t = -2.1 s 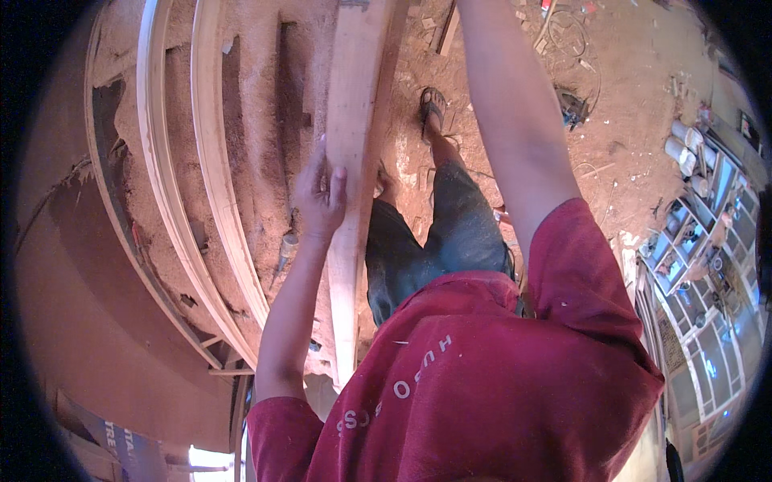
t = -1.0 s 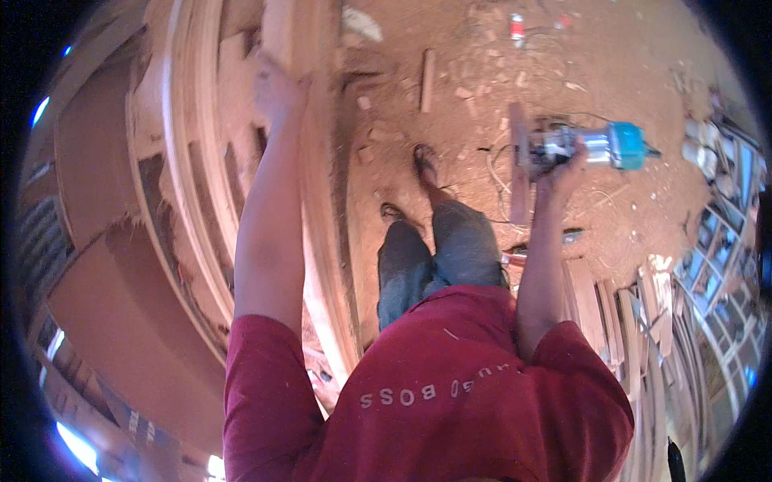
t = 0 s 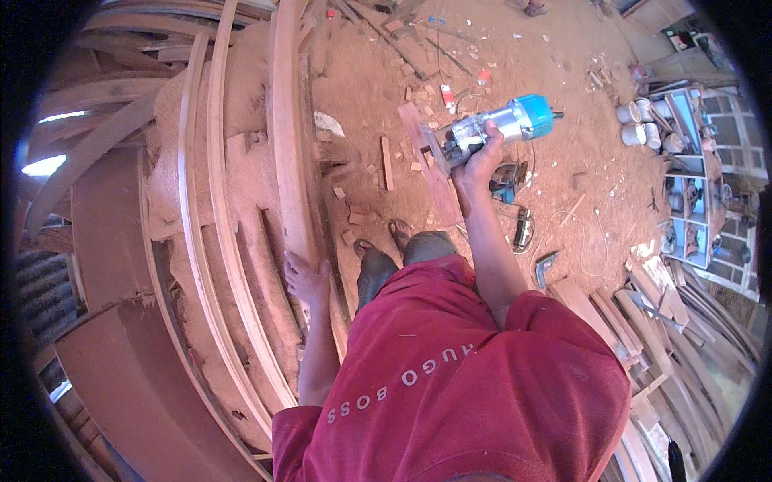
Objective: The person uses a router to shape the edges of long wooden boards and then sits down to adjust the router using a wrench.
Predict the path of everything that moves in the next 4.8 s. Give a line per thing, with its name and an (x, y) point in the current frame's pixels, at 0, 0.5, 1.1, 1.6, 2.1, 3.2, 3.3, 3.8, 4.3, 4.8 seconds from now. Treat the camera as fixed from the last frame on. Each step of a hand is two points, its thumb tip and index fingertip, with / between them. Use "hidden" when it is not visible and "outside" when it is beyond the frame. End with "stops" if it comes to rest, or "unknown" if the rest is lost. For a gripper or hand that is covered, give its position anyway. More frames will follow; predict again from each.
teal and silver trim router with wooden fence: (489, 130) (512, 137) (555, 111) (557, 107) (543, 89) (547, 86) (552, 86) (567, 94) (553, 107) (563, 112)
long curved wooden board: (296, 211) (299, 208) (357, 159) (219, 140) (165, 401) (297, 337) (299, 310) (337, 283) (341, 304) (342, 256)
left hand: (324, 264)/(284, 253) (321, 255)/(284, 238) (379, 208)/(334, 161) (252, 150)/(215, 124) unknown
right hand: (493, 124)/(481, 118) (512, 131)/(506, 125) (556, 102)/(548, 99) (556, 98)/(548, 97) (541, 79)/(531, 76) (544, 74)/(531, 71) (545, 76)/(532, 73) (561, 77)/(547, 74) (554, 95)/(535, 87) (551, 104)/(540, 98)

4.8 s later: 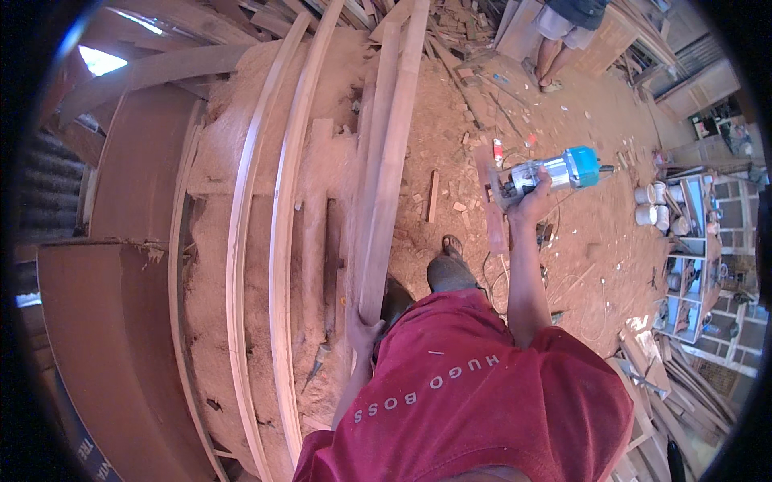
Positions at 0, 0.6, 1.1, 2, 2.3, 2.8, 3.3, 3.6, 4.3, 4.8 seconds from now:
teal and silver trim router with wooden fence: (549, 176) (463, 179) (398, 190) (405, 215) (412, 186) (404, 102) (400, 189) (395, 180) (391, 84) (407, 79)
long curved wooden board: (379, 247) (374, 262) (380, 271) (384, 269) (387, 258) (386, 239) (383, 248) (378, 260) (374, 234) (372, 223)
left hand: (382, 321)/(357, 303) (381, 319)/(355, 300) (357, 289)/(353, 279) (364, 282)/(363, 272) (363, 284)/(364, 275) (363, 286)/(364, 279) (362, 289)/(363, 284) (360, 300)/(362, 296) (359, 294)/(359, 292) (358, 287)/(356, 282)
right hand: (541, 170)/(537, 165) (443, 179)/(462, 173) (372, 199)/(403, 181) (375, 216)/(404, 193) (380, 186)/(406, 167) (377, 107)/(410, 94) (406, 181)/(395, 165) (392, 174)/(399, 160) (378, 71)/(403, 61) (394, 71)/(419, 62)

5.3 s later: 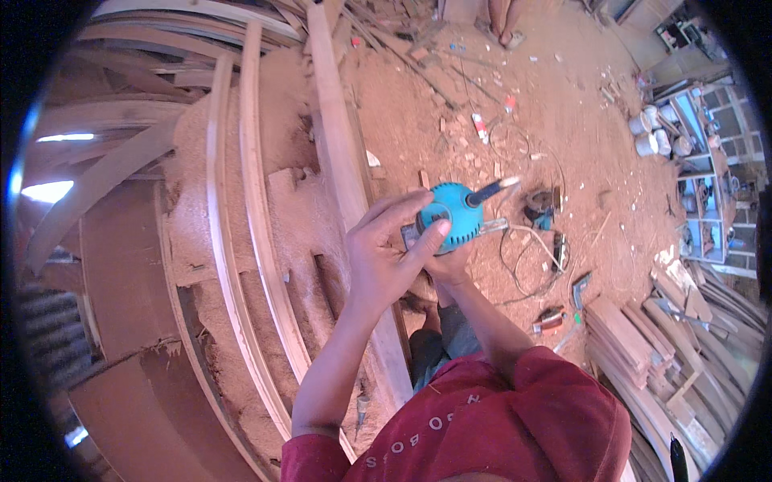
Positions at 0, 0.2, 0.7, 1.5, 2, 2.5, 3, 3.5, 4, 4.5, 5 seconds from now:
teal and silver trim router with wooden fence: (444, 221) (470, 251) (573, 232) (569, 251) (570, 251) (541, 246) (484, 333) (324, 414) (271, 412) (234, 408) (315, 266)
long curved wooden board: (352, 205) (352, 205) (374, 291) (316, 303) (294, 309) (316, 246) stops
left hand: (432, 227)/(419, 199) (456, 273)/(442, 232) (404, 392)/(385, 385) (357, 410)/(329, 396) (321, 398)/(298, 394) (444, 351)/(449, 334) (437, 371)/(447, 316) (391, 385)/(401, 322) (306, 368)/(319, 300) (276, 345)/(288, 285) (288, 280)/(302, 207)
right hand: (411, 245)/(436, 206) (429, 268)/(453, 224) (587, 224)/(564, 209) (583, 246)/(564, 227) (582, 252)/(561, 233) (534, 249)/(527, 233) (502, 371)/(495, 322) (561, 353)/(522, 333) (622, 300)/(616, 294) (604, 306)/(601, 307) (635, 294)/(632, 298)

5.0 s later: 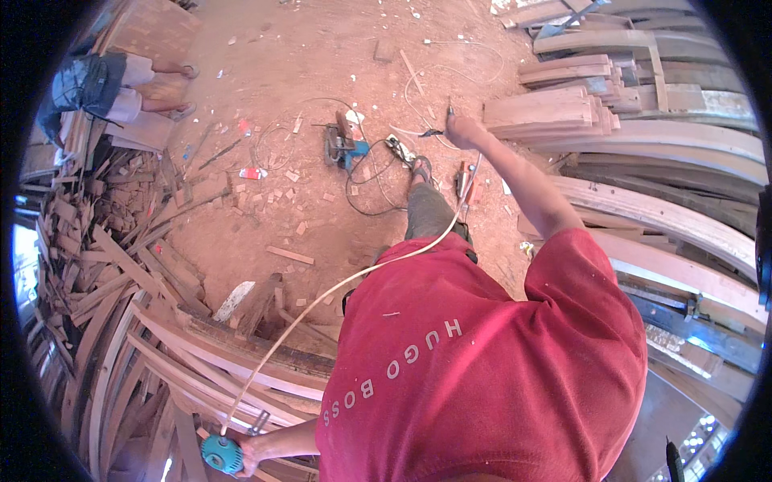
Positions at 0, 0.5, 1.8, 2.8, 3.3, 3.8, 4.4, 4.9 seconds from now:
teal and silver trim router with wooden fence: (222, 452) (198, 430) (501, 410) (566, 413) (591, 370) (569, 360) (539, 316) (455, 243)
clear plastic spare router base: hidden hidden hidden hidden (382, 464) (369, 442) outside (553, 350)
left hand: (219, 466)/(201, 447) (188, 447)/(175, 433) (521, 426)/(486, 426) (588, 416)/(564, 423) (603, 379)/(590, 369) (594, 367)/(583, 358) (567, 312)/(561, 307) (451, 232)/(455, 219)
right hand: (445, 125)/(453, 126) (512, 103)/(516, 109) (262, 337)/(251, 350) (523, 463)/(513, 465) (385, 462)/(379, 462) (378, 440)/(370, 438) outside (543, 343)/(543, 344)

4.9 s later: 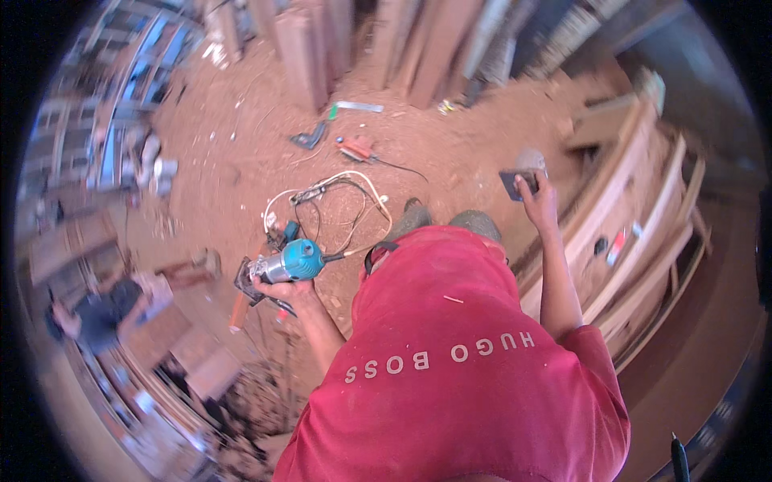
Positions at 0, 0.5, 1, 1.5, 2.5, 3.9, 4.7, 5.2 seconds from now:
teal and silver trim router with wooden fence: (281, 268) (282, 299) (176, 250) (144, 191) (143, 140) (154, 135) stops
clear plastic spare router base: (523, 178) (440, 153) (360, 93) (243, 67) (177, 107) (182, 119) stops
black three-way socket wrench: hidden (181, 98) (181, 98) (181, 98) (181, 98) (154, 120) stops
left hand: (250, 280)/(257, 261) (262, 322)/(261, 306) (161, 267)/(163, 260) (132, 208)/(135, 201) (136, 148)/(142, 146) (150, 137)/(153, 139) stops
right hand: (519, 180)/(526, 178) (426, 148)/(431, 140) (342, 88)/(346, 82) (228, 68)/(232, 66) (170, 105)/(172, 107) (155, 123)/(156, 120) stops

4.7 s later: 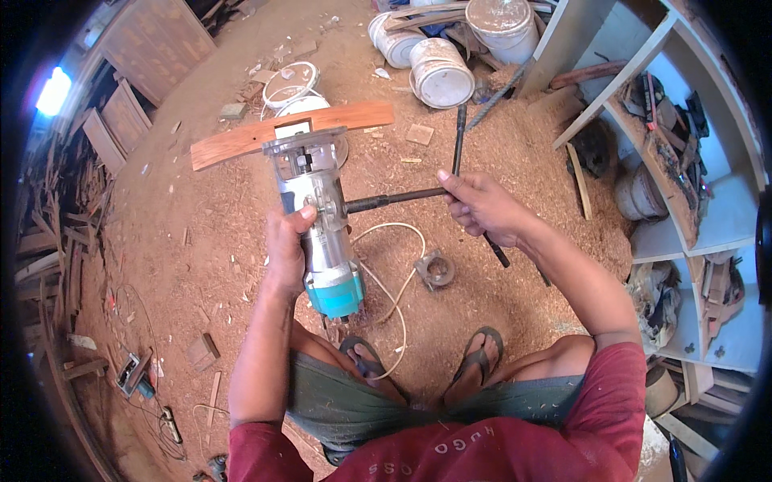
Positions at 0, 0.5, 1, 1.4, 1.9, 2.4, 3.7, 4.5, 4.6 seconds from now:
teal and silver trim router with wooden fence: (318, 219) (303, 227) (304, 235) (313, 238) (316, 239) (323, 243) stops
black three-way socket wrench: (456, 189) (467, 175) (467, 178) (454, 192) (450, 204) (453, 211) (472, 210) (462, 214) (462, 214)
left hand: (308, 207)/(327, 202) (276, 202)/(310, 194) (275, 206)/(316, 194) (297, 216)/(322, 206) (311, 227)/(322, 202) (314, 228)/(331, 214) (303, 228)/(347, 224) stops
right hand: (439, 172)/(453, 201) (451, 162)/(445, 181) (453, 165)/(469, 186) (437, 177)/(455, 203) (435, 189)/(453, 211) (439, 202)/(452, 218) (469, 197)/(465, 211) (463, 216)/(459, 216) (462, 222)/(459, 216)

